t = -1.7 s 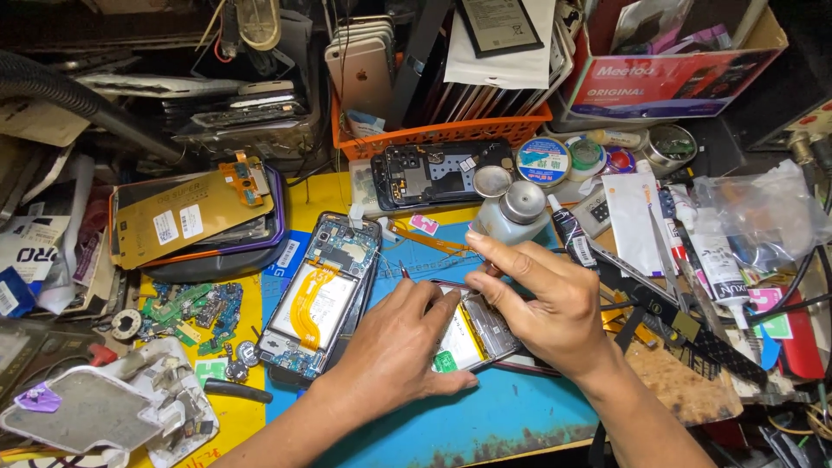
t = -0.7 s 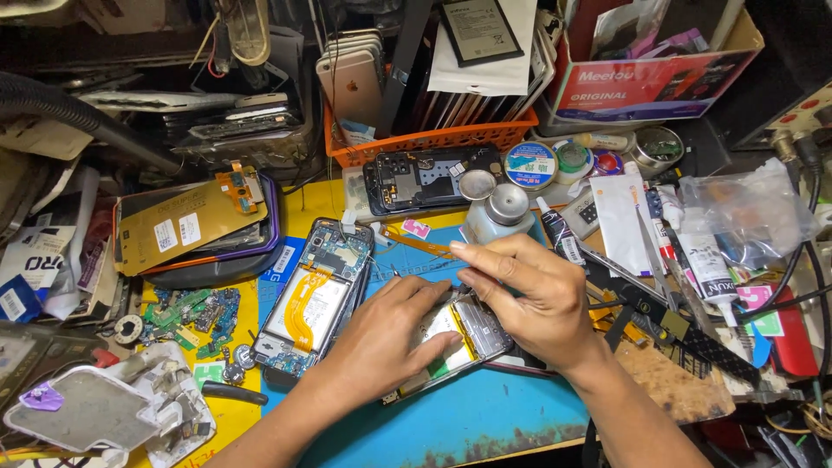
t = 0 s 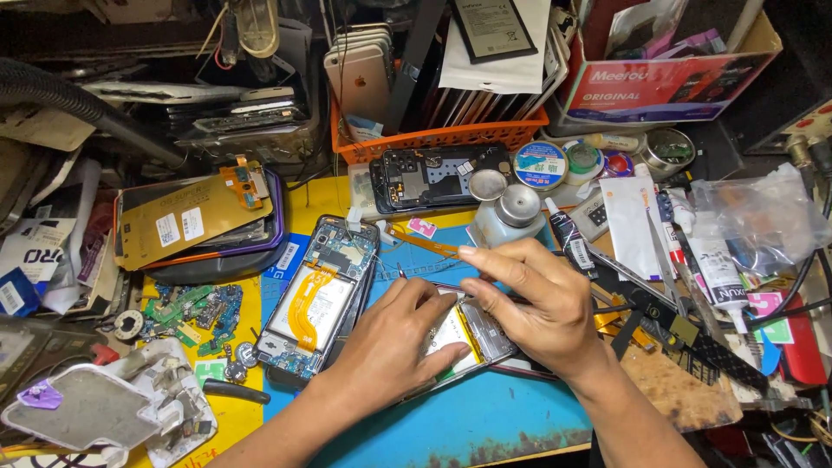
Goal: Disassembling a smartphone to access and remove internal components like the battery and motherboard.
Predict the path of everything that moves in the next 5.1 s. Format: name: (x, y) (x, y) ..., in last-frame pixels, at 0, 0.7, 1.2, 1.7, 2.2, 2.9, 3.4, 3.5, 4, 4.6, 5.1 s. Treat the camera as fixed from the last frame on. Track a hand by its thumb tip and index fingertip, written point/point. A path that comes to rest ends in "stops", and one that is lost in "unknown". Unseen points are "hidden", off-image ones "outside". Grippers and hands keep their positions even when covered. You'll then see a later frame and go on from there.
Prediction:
small precision screwdriver: (472, 285) (471, 280) (476, 277) (478, 278) (476, 281) (476, 280) (479, 279) (480, 280) (496, 285) (504, 312) (503, 322)
left hand: (465, 351)/(459, 297) (465, 350)/(459, 298) (466, 350)/(459, 297) (455, 330)/(451, 293) (456, 332)/(451, 302) (455, 332)/(451, 300) (454, 328)/(453, 297) (453, 324)/(453, 296) (443, 299)/(443, 296) (472, 366)/(450, 303) (471, 366)/(443, 299)
right hand: (465, 289)/(465, 250) (472, 285)/(470, 252) (478, 285)/(471, 249) (484, 283)/(484, 248) (478, 283)/(479, 250) (475, 283)/(476, 251) (481, 283)/(489, 249) (481, 285)/(490, 250) (489, 281)/(493, 246) (497, 318)/(507, 283) (495, 321)/(507, 297)

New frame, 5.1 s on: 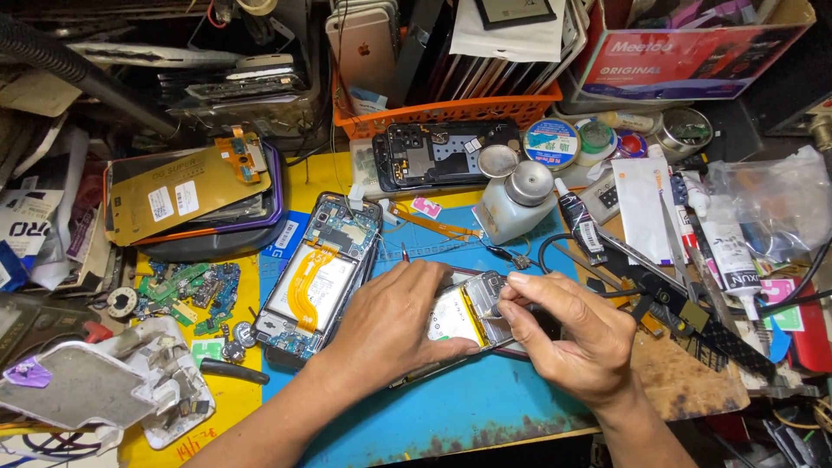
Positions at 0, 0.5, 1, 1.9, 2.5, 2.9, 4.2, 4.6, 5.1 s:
small precision screwdriver: (512, 304) (508, 300) (495, 313) (501, 301) (500, 299) (496, 305) (509, 299) stops
left hand: (475, 350)/(448, 281) (476, 350)/(449, 279) (476, 352)/(446, 292) (471, 383)/(441, 296) (468, 374)/(443, 301) (470, 373)/(442, 303) (483, 377)/(445, 301) stops
right hand: (503, 303)/(517, 278) (501, 302)/(516, 280) (485, 312)/(485, 286) (497, 308)/(491, 277) (496, 310)/(494, 274) (496, 311)/(491, 279) (499, 302)/(506, 272) (502, 304)/(512, 278) (500, 304)/(508, 280)

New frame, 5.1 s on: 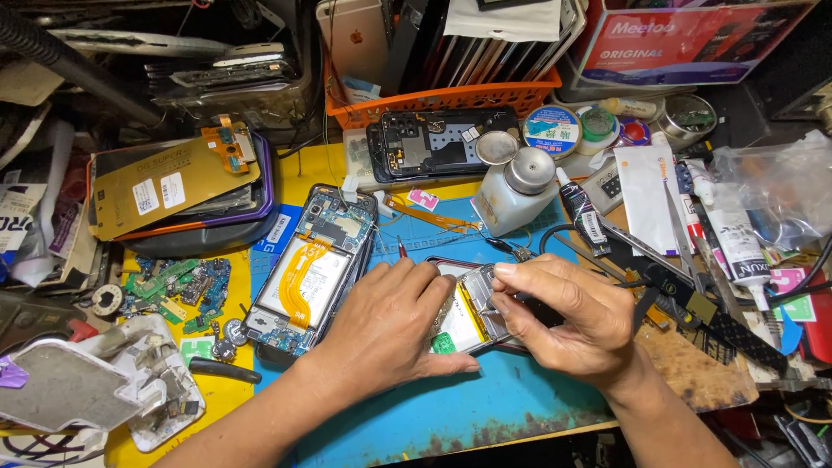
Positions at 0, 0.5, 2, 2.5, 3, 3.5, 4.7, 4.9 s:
small precision screwdriver: (507, 295) (507, 296) (542, 276) (536, 323) (530, 324) (522, 333) (522, 336) (524, 328)
left hand: (483, 372)/(444, 292) (482, 371)/(442, 293) (459, 281)/(445, 277) (485, 341)/(463, 271) (483, 371)/(463, 274) stops
right hand: (498, 295)/(506, 269) (500, 298)/(508, 273) (533, 279)/(559, 246) (532, 325)/(546, 297) (520, 326)/(537, 302) (498, 337)/(508, 305) (507, 349)/(525, 309) (532, 335)/(531, 302)

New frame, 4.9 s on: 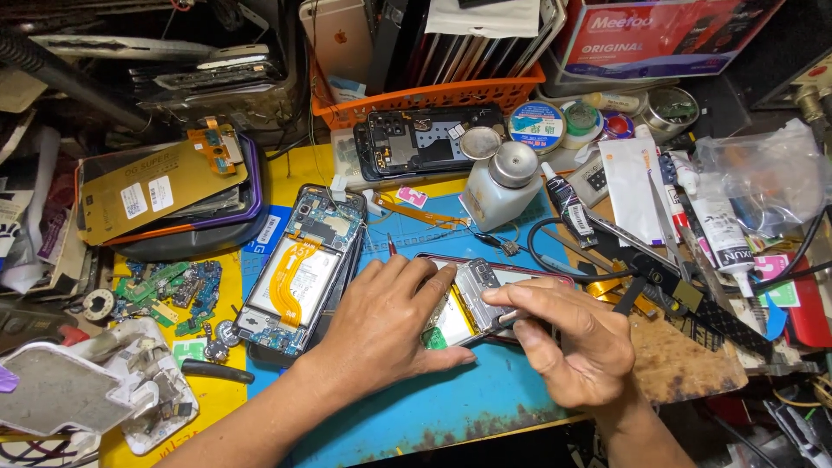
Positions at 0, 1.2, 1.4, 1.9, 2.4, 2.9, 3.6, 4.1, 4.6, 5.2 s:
small precision screwdriver: (511, 319) (512, 323) (510, 316) (520, 312) (511, 298) (525, 277) (501, 251) (498, 247) (493, 239) (495, 237)
left hand: (473, 362)/(452, 268) (473, 362)/(453, 268) (473, 362)/(452, 268) (477, 360)/(456, 266) (461, 312)/(462, 293) (439, 270)/(430, 267) (475, 355)/(450, 269) stops
right hand: (518, 325)/(516, 293) (500, 335)/(518, 301) (518, 322)/(521, 293) (527, 320)/(548, 290) (531, 313)/(570, 285) (539, 287)/(573, 258) (508, 253)/(523, 217) (495, 246)/(504, 217) (476, 243)/(483, 213) (485, 242)/(495, 201)

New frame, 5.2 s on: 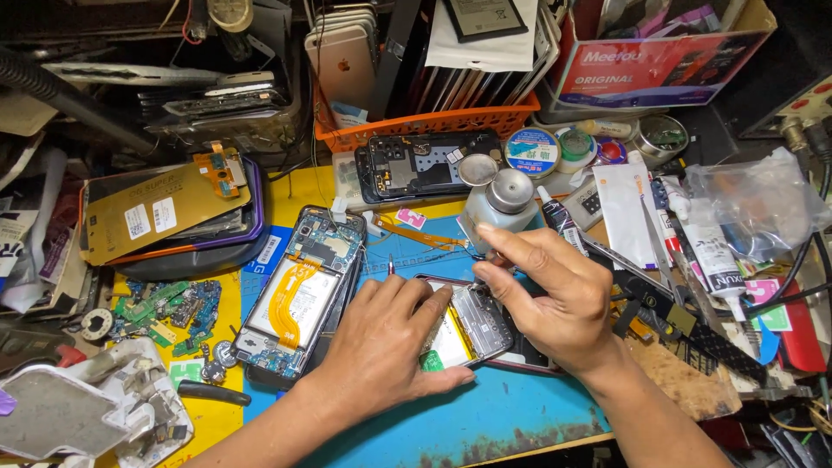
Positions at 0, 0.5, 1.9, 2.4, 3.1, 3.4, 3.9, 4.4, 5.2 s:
small precision screwdriver: (491, 263) (496, 266) (496, 267) (494, 268) (494, 269) (474, 281) (470, 282) (506, 265) (502, 264)
left hand: (472, 377)/(447, 293) (473, 377)/(448, 293) (475, 380)/(447, 293) (458, 332)/(447, 286) (458, 329)/(448, 286) (441, 299)/(434, 296) (444, 301)/(435, 293) (451, 310)/(436, 292) (475, 379)/(449, 293)
right hand: (481, 267)/(491, 228) (495, 273)/(498, 231) (496, 269)/(509, 235) (493, 266)/(505, 233) (498, 271)/(513, 236) (479, 283)/(495, 247) (475, 282)/(494, 247) (508, 259)/(519, 229) (495, 259)/(510, 233)

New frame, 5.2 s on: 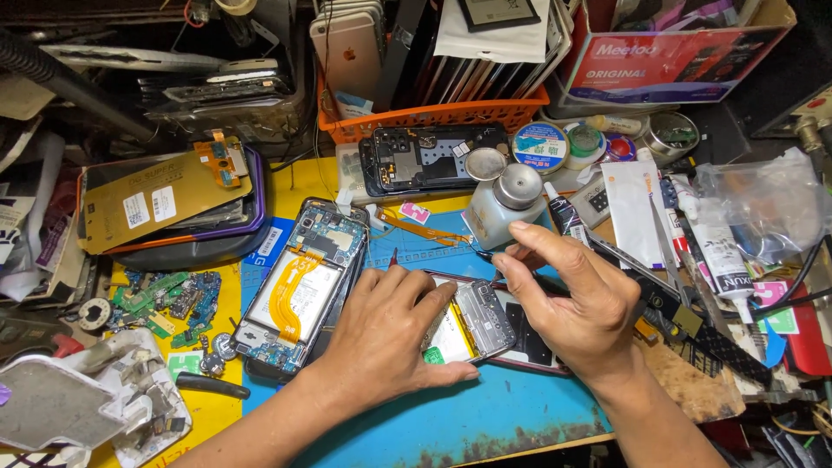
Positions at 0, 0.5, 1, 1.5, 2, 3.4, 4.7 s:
small precision screwdriver: (508, 261) (507, 263) (514, 260) (510, 263) (512, 260) (512, 264) (478, 279)
left hand: (477, 377)/(452, 289) (477, 378)/(453, 290) (478, 376)/(453, 289) (480, 377)/(453, 289) (479, 377)/(454, 289) (481, 376)/(455, 287) (448, 298)/(438, 294)
right hand: (501, 256)/(518, 229) (506, 261)/(513, 223) (508, 266)/(513, 228) (512, 262)/(517, 225) (507, 268)/(512, 230) (522, 258)/(530, 225) (490, 285)/(502, 248)

